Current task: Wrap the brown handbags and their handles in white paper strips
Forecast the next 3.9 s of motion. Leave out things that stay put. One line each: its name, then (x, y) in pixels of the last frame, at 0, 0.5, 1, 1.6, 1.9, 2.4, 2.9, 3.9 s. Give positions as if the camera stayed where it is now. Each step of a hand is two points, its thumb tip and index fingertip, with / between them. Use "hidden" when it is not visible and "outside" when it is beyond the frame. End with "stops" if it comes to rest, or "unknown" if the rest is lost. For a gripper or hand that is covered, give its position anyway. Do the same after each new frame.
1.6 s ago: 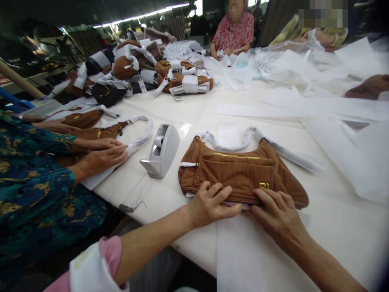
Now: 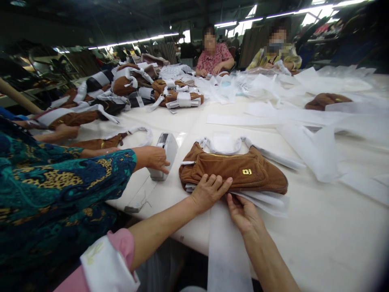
folded white paper-wrapped strap: (246, 199) (244, 200) (238, 199) (234, 197) (232, 199) hidden hidden hidden
left hand: (222, 192)/(231, 180) (222, 190)/(232, 184) (223, 190)/(233, 182) (224, 193)/(233, 187) (221, 195)/(231, 190) (217, 200)/(226, 193) (219, 195)/(234, 191) (210, 196)/(213, 196)

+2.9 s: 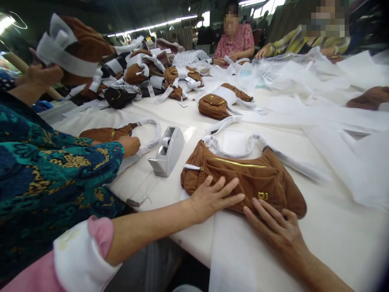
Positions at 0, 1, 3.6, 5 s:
brown handbag with gold logo: (242, 180) (243, 182) (241, 178) (234, 175)
left hand: (225, 203)/(244, 201) (214, 201)/(218, 202) (233, 201)/(244, 196) (233, 201)/(241, 197)
right hand: (262, 222)/(247, 211) (260, 214)/(250, 206) unknown

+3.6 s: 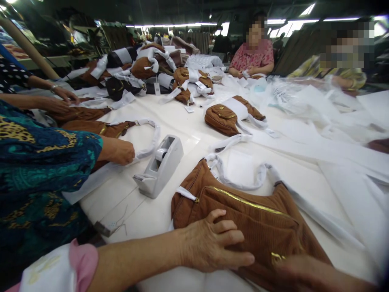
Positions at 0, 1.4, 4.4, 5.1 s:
brown handbag with gold logo: (249, 229) (241, 221) (240, 214) (239, 220)
wide white paper strip: (240, 169) (240, 169) (284, 271) (247, 235)
left hand: (236, 263)/(252, 261) (236, 267)/(247, 262) (229, 261)/(245, 256) (234, 235)/(222, 235)

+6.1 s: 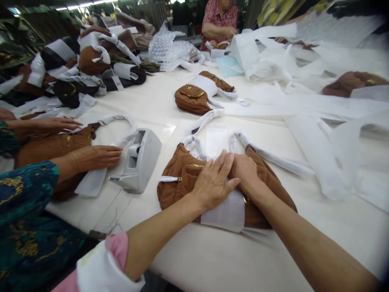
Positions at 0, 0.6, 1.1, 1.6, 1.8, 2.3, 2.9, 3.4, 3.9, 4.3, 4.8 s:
wide white paper strip: (224, 209) (223, 203) (223, 212) (223, 208) (223, 202) (227, 178) (216, 152) (223, 169) (220, 192) (221, 191) (219, 195)
left hand: (238, 179)/(233, 157) (240, 190)/(236, 169) (242, 192)/(236, 172) (240, 191)/(233, 170) (238, 187)/(230, 169) (238, 187)/(226, 168) (231, 183)/(225, 168) (237, 187)/(226, 169) (237, 186)/(226, 171) (235, 183)/(226, 173) (216, 178)/(215, 174)
right hand: (225, 158)/(228, 162) (269, 237)/(260, 230) (261, 241)/(255, 235) unknown

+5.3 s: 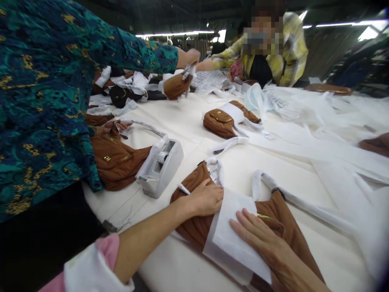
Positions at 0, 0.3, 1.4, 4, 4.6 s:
wide white paper strip: (234, 234) (229, 232) (236, 217) (236, 210) (237, 222)
left hand: (231, 205)/(232, 205) (227, 208)/(231, 204) (238, 276)/(245, 232) (233, 267)/(242, 239) (228, 269)/(251, 247)
right hand: (254, 257)/(232, 225) (246, 271)/(220, 239) (253, 271)/(231, 263) (197, 250)/(201, 251) (251, 268)/(257, 288)

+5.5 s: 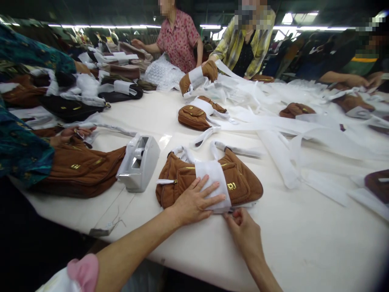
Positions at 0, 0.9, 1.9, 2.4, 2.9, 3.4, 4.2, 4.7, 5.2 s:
wide white paper strip: (212, 183) (212, 186) (207, 173) (208, 177) (209, 181) (210, 186) stops
piece of clear tape: hidden hidden hidden (122, 174) (129, 184) (191, 213) (201, 206) (203, 210) hidden
left hand: (211, 214)/(224, 198) (205, 216)/(216, 200) (194, 206)/(197, 204) unknown
right hand: (227, 214)/(234, 218) (241, 218)/(230, 211) (144, 174)/(148, 172) (120, 176)/(123, 179) (125, 188)/(126, 194) (188, 211)/(191, 222) (198, 208)/(201, 209) (202, 213)/(212, 211) (218, 221)/(221, 221)

